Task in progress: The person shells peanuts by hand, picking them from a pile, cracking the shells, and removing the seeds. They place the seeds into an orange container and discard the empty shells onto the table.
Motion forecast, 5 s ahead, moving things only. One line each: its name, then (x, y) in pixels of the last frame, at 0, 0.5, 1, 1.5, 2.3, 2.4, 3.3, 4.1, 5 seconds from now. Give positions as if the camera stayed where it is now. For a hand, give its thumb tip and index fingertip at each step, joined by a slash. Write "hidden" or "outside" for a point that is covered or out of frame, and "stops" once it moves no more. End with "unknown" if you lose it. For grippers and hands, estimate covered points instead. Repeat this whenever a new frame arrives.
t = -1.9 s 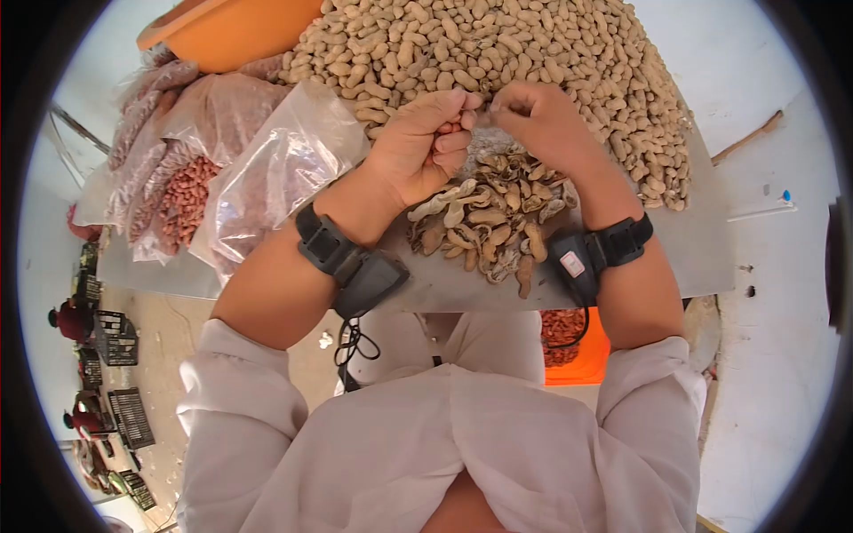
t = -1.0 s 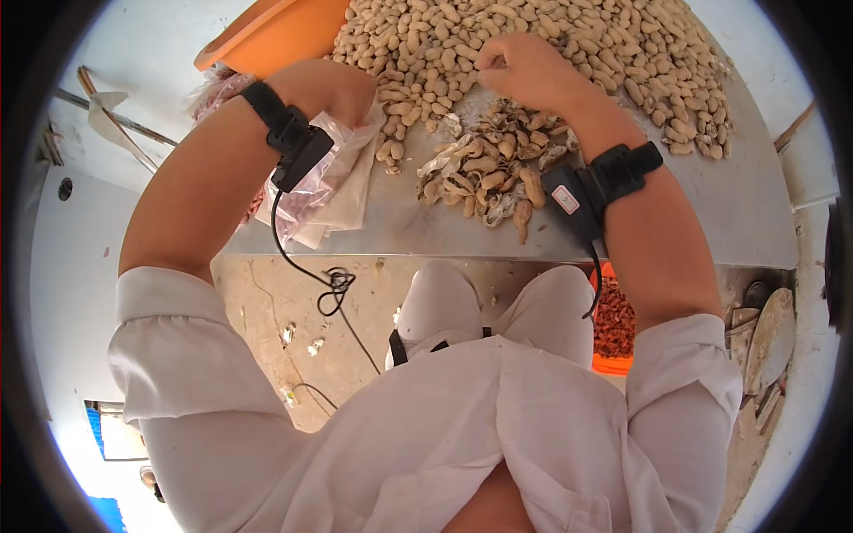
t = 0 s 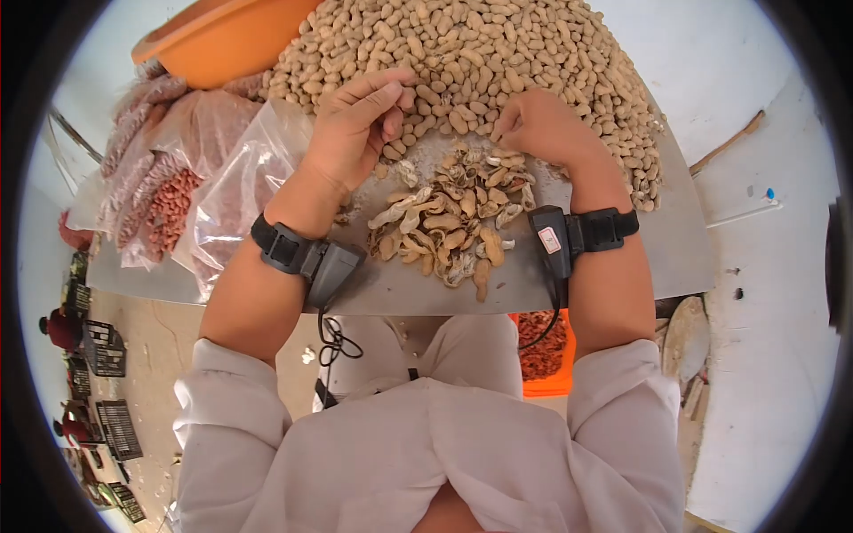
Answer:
handful of empty peanut shells: (450, 217) (450, 217) (450, 217) (450, 217) (432, 223) (423, 213) (416, 188) (679, 270) hidden
left hand: (393, 88)/(412, 78) (435, 153)/(447, 135) (435, 149)/(452, 139) (416, 117)/(433, 110) (396, 113)/(412, 105) (390, 136)/(406, 126) (360, 199)/(370, 180) (358, 195)/(366, 172) (338, 188)/(349, 171)
right hand: (512, 142)/(511, 129) (492, 164)/(486, 154) (474, 146)/(467, 136) (462, 109)/(455, 92) (401, 300)/(390, 222) (397, 281)/(387, 211) (440, 216)/(442, 189) (703, 285)/(695, 268) (656, 324)/(656, 317)

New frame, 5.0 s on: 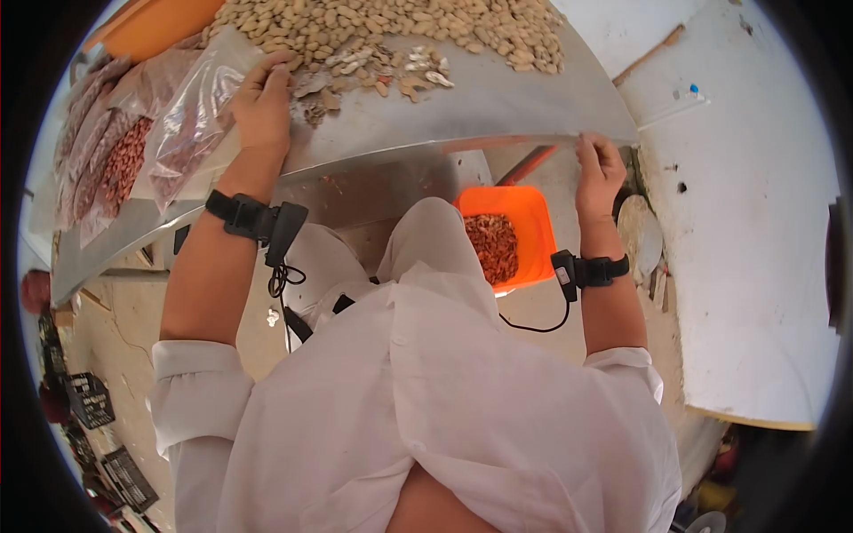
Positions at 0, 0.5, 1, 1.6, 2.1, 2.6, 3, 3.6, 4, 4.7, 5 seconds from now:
handful of empty peanut shells: (367, 72) (335, 76) (341, 75) (310, 93) (321, 92) (310, 96) (354, 87) (337, 89) (352, 86) (419, 17) (577, 93)
left hand: (282, 68)/(290, 56) (265, 72)/(270, 59) (268, 73)/(274, 57) (263, 73)/(272, 58) (261, 73)/(269, 60) (262, 73)/(269, 58) (263, 73)/(269, 58) (264, 73)/(271, 58) (266, 72)/(272, 56) (271, 73)/(278, 58) (273, 72)/(281, 57)
right hand: (581, 142)/(580, 139) (372, 75)/(392, 45) (376, 51)/(348, 38) (306, 97)/(307, 81) (322, 74)/(309, 74) (321, 106)/(318, 95) (339, 72)/(334, 52) (348, 103)/(337, 70) (364, 92)/(359, 77) (413, 28)/(411, 19) (568, 78)/(566, 77)

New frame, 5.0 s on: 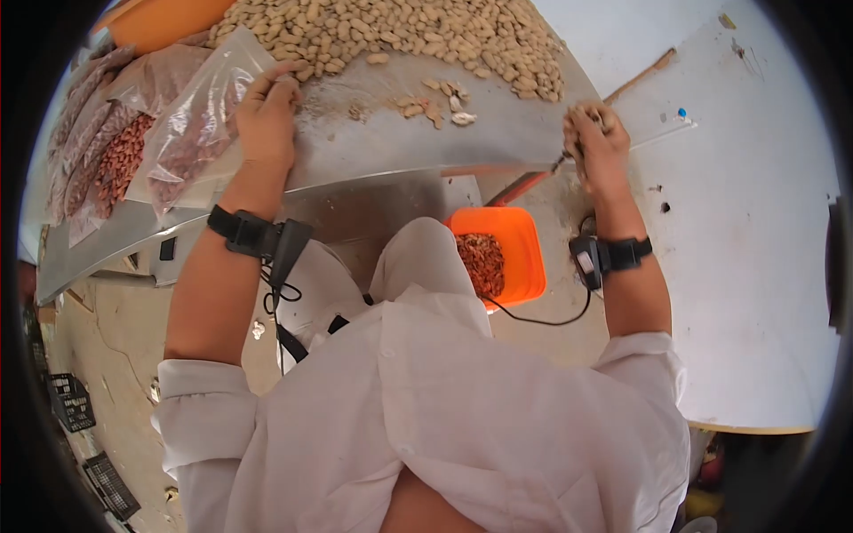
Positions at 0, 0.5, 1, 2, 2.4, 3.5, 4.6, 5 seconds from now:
small bunch of peanut shell scraps: (437, 104) (437, 104) (437, 104) (367, 117) (436, 116) hidden hidden hidden
peanut pod: hidden hidden hidden hidden hidden hidden (381, 5) (361, 6)
left hand: (289, 81)/(298, 66) (293, 79)/(296, 67) (290, 80)/(298, 65) (285, 94)/(293, 74) (302, 83)/(306, 70) (298, 82)/(301, 66) (367, 12)/outside (359, 15)/(362, 5)
right hand: (576, 112)/(573, 110) (545, 219)/(548, 215) (563, 166)/(562, 162) (327, 138)/(326, 120) (423, 118)/(430, 117) (556, 218)/(561, 218) (397, 11)/outside (378, 13)/(373, 6)

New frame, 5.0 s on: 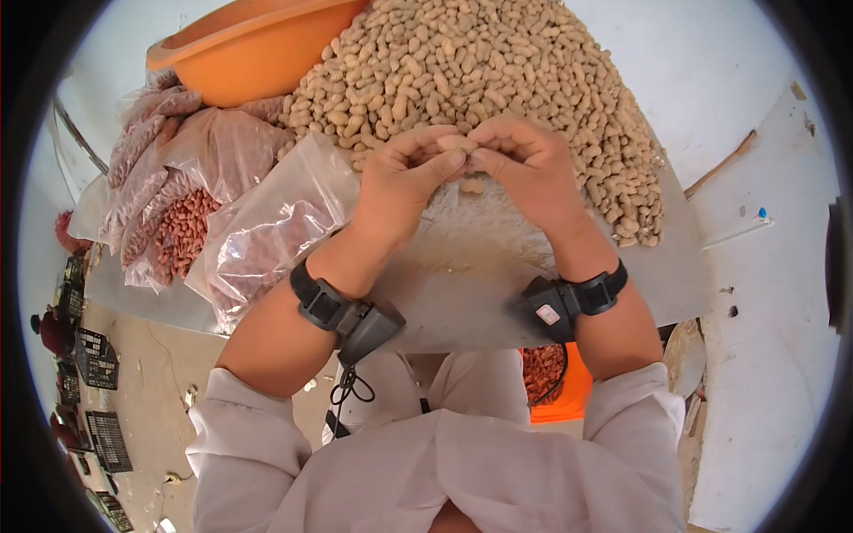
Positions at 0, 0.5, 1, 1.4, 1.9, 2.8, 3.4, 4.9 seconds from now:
peanut pod: (457, 143) (470, 164) (471, 178) (472, 175) (489, 180) (473, 168) (444, 245) (444, 245)
left hand: (454, 154)/(458, 133) (464, 164)/(470, 168) (464, 174)/(469, 188) (466, 171)/(467, 188) (463, 170)/(465, 180) (439, 160)/(457, 167) (402, 143)/(428, 143) (459, 170)/(462, 155)
right hand: (478, 155)/(472, 142) (471, 175)/(463, 154) (461, 184)/(454, 180) (462, 188)/(454, 182) (467, 193)/(473, 177) (476, 175)/(469, 161) (469, 191)/(464, 180) (480, 161)/(469, 155)

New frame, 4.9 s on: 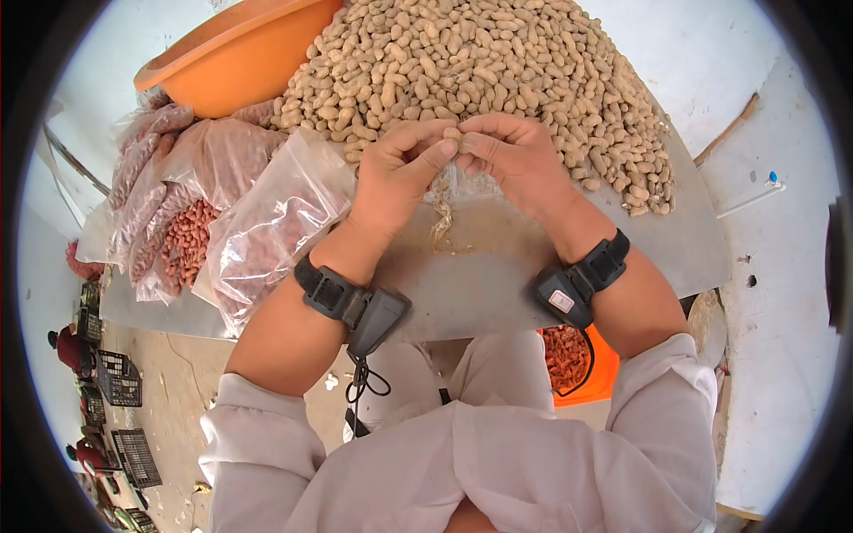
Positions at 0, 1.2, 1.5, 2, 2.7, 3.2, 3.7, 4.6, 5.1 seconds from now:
peanut pod: (453, 136) (450, 138) (456, 136) (437, 147) (455, 146) (436, 187) (466, 197) stops
peanut pod: hidden hidden hidden hidden hidden hidden (483, 134) (475, 129) (457, 142)
handful of red peanut kernels: hidden hidden hidden (427, 184) (422, 175) (407, 150) (402, 150) (411, 168) hidden
left hand: (449, 147)/(451, 132) (445, 139)/(449, 137) (444, 139)/(450, 133) (436, 144)/(450, 144) (425, 139)/(442, 145) (377, 121)/(418, 115) (375, 113)/(414, 115) (414, 129)/(432, 125) (457, 142)/(465, 143)
right hand: (470, 136)/(458, 131) (464, 139)/(455, 139) (472, 130)/(461, 131) (453, 149)/(451, 141) (466, 137)/(461, 129) (439, 197)/(426, 186) (497, 135)/(490, 121) (478, 134)/(470, 126) (467, 152)/(453, 137)

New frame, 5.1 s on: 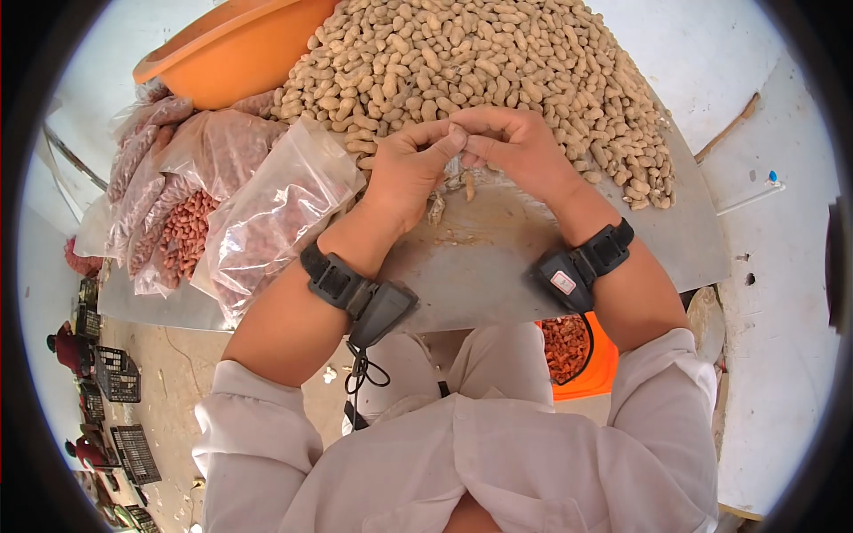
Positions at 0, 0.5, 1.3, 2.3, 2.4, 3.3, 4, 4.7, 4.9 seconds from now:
handful of red peanut kernels: hidden hidden (430, 158) hidden hidden (425, 159) (458, 196) hidden hidden
left hand: (460, 131)/(468, 133) (456, 142)/(455, 146) (435, 130)/(451, 135) (399, 113)/(419, 104) (400, 110)/(420, 104) (415, 113)/(462, 131) (455, 135)/(504, 172) (462, 156)/(483, 158) (460, 151)/(479, 151)
right hand: (470, 142)/(456, 127) (461, 155)/(442, 137) (470, 139)/(458, 113) (461, 226)/(444, 208) (459, 289)/(447, 270) (569, 193)/(564, 214) (494, 189)/(488, 198) (575, 270)/(574, 273) (649, 322)/(646, 322)

